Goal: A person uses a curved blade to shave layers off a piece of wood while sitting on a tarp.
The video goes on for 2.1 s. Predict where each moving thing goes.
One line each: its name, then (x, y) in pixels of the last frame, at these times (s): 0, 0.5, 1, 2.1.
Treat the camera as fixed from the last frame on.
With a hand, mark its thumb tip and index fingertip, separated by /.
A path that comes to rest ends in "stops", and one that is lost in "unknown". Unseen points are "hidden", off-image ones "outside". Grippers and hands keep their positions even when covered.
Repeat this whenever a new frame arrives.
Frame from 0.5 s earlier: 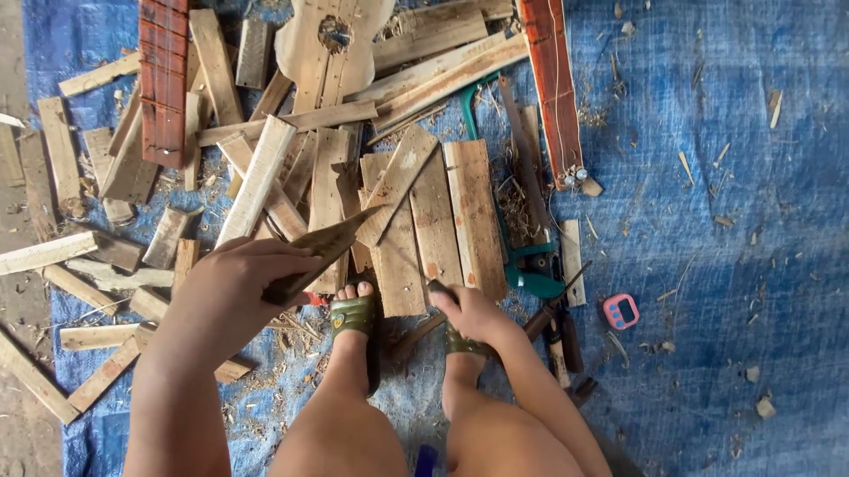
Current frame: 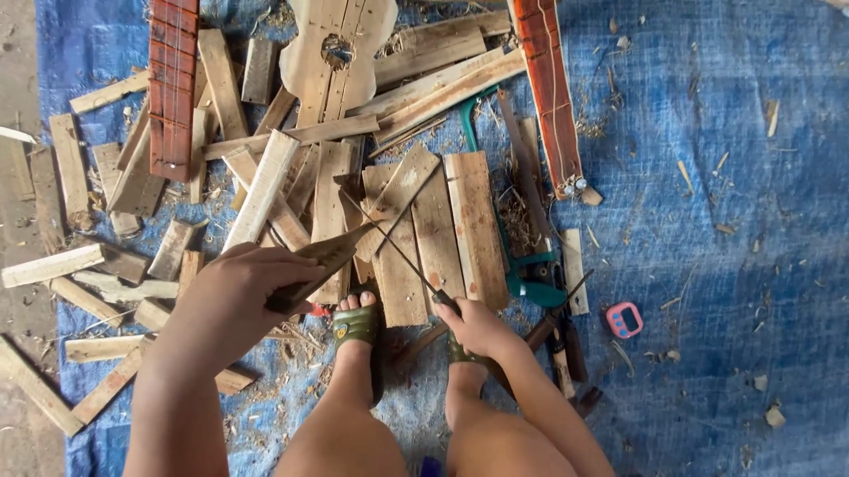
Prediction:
pointed dark piece of wood: (318, 266) (320, 264) (325, 265) (330, 246)
long thin blade with dark handle: (403, 257) (403, 270) (389, 270) (401, 260)
left hand: (296, 301)/(319, 271) (296, 310)/(312, 279) (302, 313)/(320, 258) (314, 277)/(294, 258)

